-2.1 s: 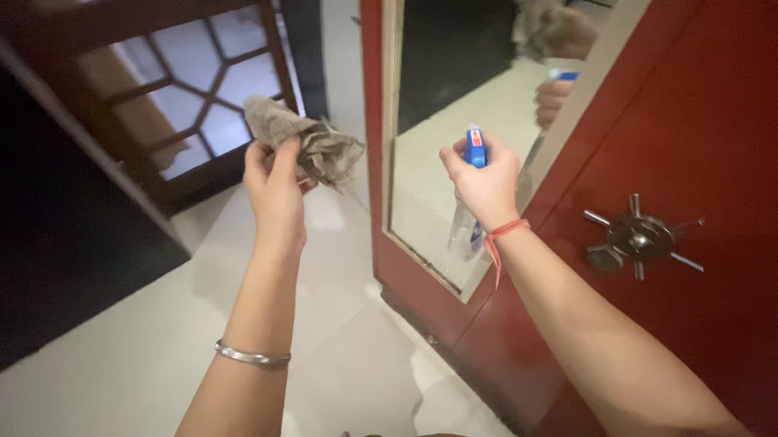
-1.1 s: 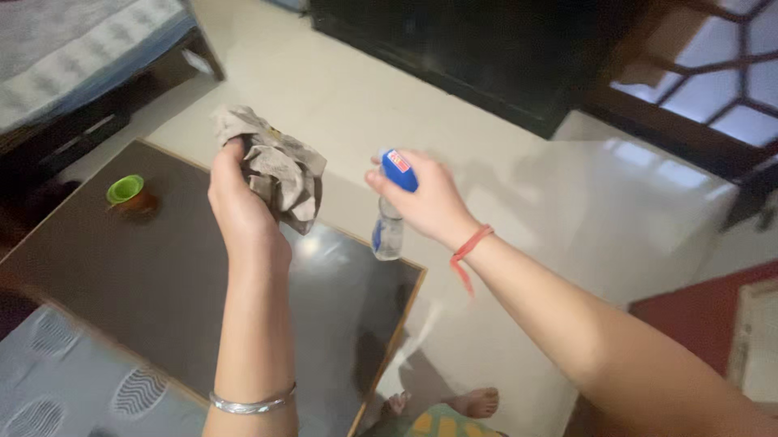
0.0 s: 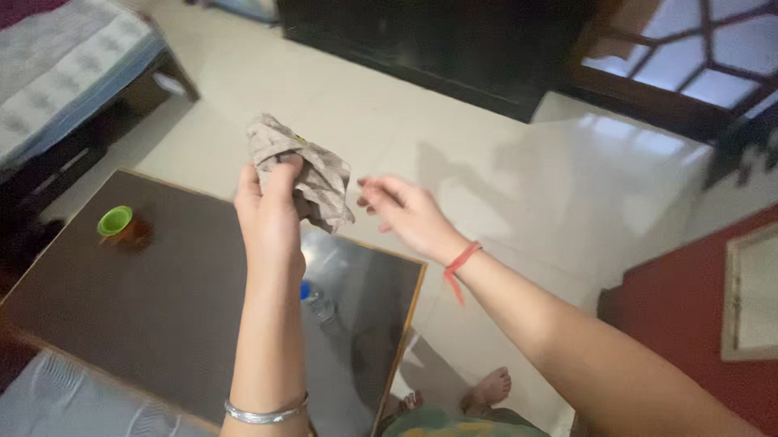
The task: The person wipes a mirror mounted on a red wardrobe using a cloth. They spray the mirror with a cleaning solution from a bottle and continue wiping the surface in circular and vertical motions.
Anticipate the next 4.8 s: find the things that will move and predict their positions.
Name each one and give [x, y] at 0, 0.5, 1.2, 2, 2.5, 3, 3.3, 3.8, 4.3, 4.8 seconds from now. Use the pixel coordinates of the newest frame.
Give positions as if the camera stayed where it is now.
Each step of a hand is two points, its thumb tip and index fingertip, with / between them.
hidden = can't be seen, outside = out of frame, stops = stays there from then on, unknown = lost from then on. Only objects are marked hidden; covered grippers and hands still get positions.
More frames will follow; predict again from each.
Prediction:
grey cleaning cloth: [304, 172] [571, 148] outside outside outside outside outside outside outside outside
left hand: [292, 162]/[289, 155] [571, 146]/[575, 129] outside outside outside outside outside outside outside outside
right hand: [372, 195]/[361, 183] [595, 156]/[600, 128] outside outside outside outside outside outside outside outside

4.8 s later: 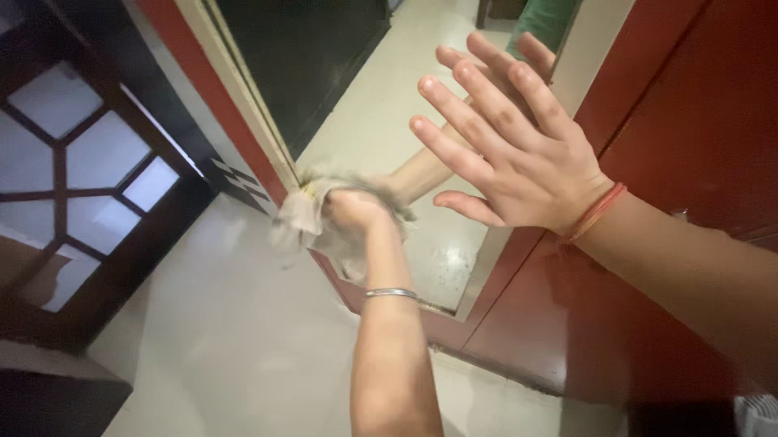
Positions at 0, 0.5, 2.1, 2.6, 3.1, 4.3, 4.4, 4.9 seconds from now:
grey cleaning cloth: [321, 221] [322, 222] [373, 255] [390, 223] [405, 295] [318, 225] [315, 231] [339, 231]
left hand: [386, 166]/[361, 169] [324, 178]/[342, 163] [369, 227]/[394, 210] [381, 183]/[412, 159] [396, 293]/[400, 271] [308, 186]/[330, 177] [301, 200]/[327, 188] [256, 219]/[317, 184]

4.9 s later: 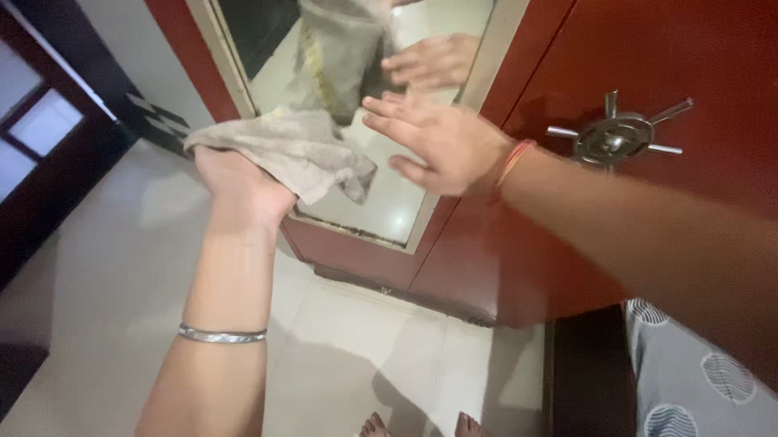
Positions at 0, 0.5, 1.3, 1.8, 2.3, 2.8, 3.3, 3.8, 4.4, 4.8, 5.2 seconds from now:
grey cleaning cloth: [294, 152] [283, 243] [279, 296] [300, 276] [231, 52] [249, 137] [289, 221] [354, 218] [337, 224] [328, 258] [333, 261]
left hand: [204, 131]/[270, 102] [72, 236]/[218, 203] [144, 385]/[140, 386] [305, 320]/[321, 284] [187, 331]/[126, 321] [161, 284]/[111, 266] [181, 306]/[142, 287] [234, 348]/[193, 326] [220, 339]/[166, 318] [221, 329]/[167, 306] [204, 320]/[150, 296]
right hand: [402, 159]/[377, 119] [375, 129]/[296, 203] [334, 213]/[325, 188] [342, 332]/[294, 268] [276, 87]/[237, 59] [279, 193]/[276, 168] [319, 253]/[304, 238] [383, 260]/[373, 247] [366, 254]/[348, 234] [335, 265]/[322, 240] [353, 265]/[319, 249]

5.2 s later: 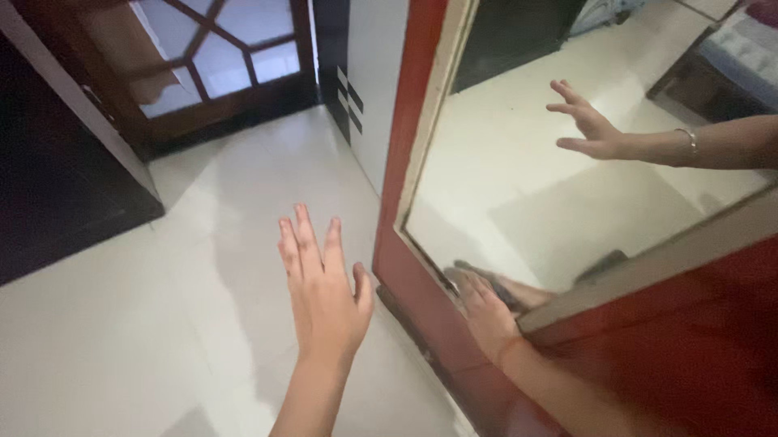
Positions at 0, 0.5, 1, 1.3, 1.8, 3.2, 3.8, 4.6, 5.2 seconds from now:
grey cleaning cloth: [464, 282] [471, 280] [469, 277] [544, 37] [454, 191] [444, 231] [431, 254] stops
left hand: [355, 265]/[333, 220] [353, 251]/[332, 207] [353, 240]/[332, 196] [351, 233]/[331, 190] [349, 234]/[330, 190] [338, 221]/[327, 176] [346, 223]/[339, 181] [360, 225]/[354, 185] [364, 229]/[365, 185]
right hand: [481, 297]/[458, 263] [490, 301]/[469, 268] [472, 289]/[459, 267] [514, 121]/[512, 78] [450, 224]/[444, 187] [443, 270]/[442, 250] [427, 285]/[425, 252] [418, 283]/[430, 257] [417, 285]/[431, 253]

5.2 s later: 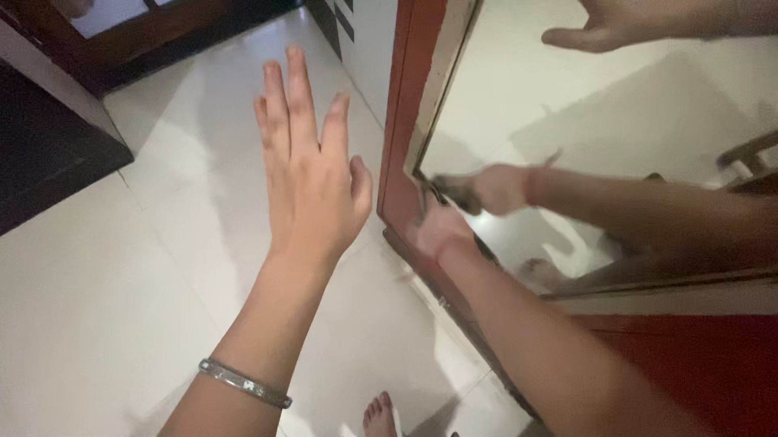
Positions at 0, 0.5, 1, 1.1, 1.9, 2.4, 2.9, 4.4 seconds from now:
grey cleaning cloth: [428, 197] [434, 186] [448, 210] [433, 191] [465, 242] [467, 250] [466, 251] [418, 179]
left hand: [345, 161]/[340, 97] [360, 155]/[352, 94] [367, 159]/[356, 101] [367, 158]/[357, 97] [379, 179]/[373, 115] [387, 176]/[386, 112] [391, 185]/[390, 123] [341, 174]/[328, 113]
right hand: [415, 226]/[429, 188] [423, 217]/[437, 178] [435, 238]/[447, 193] [426, 227]/[437, 184] [448, 265]/[464, 219] [447, 269]/[465, 227] [450, 276]/[467, 233] [411, 208]/[415, 171]

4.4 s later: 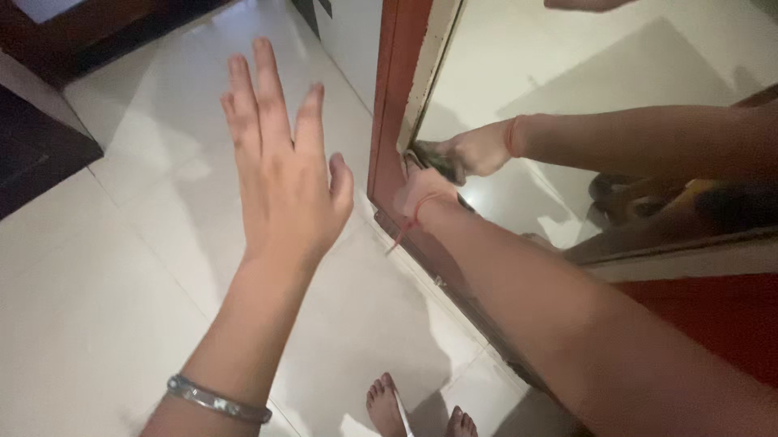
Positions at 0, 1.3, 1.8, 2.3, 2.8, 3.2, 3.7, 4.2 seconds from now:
grey cleaning cloth: [413, 164] [458, 225] [434, 173] [427, 149] [472, 194] [512, 254] [538, 250] [482, 274]
left hand: [333, 160]/[316, 94] [320, 197]/[288, 137] [336, 198]/[308, 140] [349, 210]/[325, 154] [466, 191]/[449, 187] [521, 268]/[491, 229] [544, 303]/[531, 252] [471, 264]/[461, 245]
right hand: [406, 195]/[409, 156] [450, 252]/[456, 209] [438, 213]/[430, 166] [421, 183]/[424, 176] [496, 203]/[466, 163] [549, 264]/[530, 256] [549, 266]/[535, 257] [567, 247]/[580, 207]

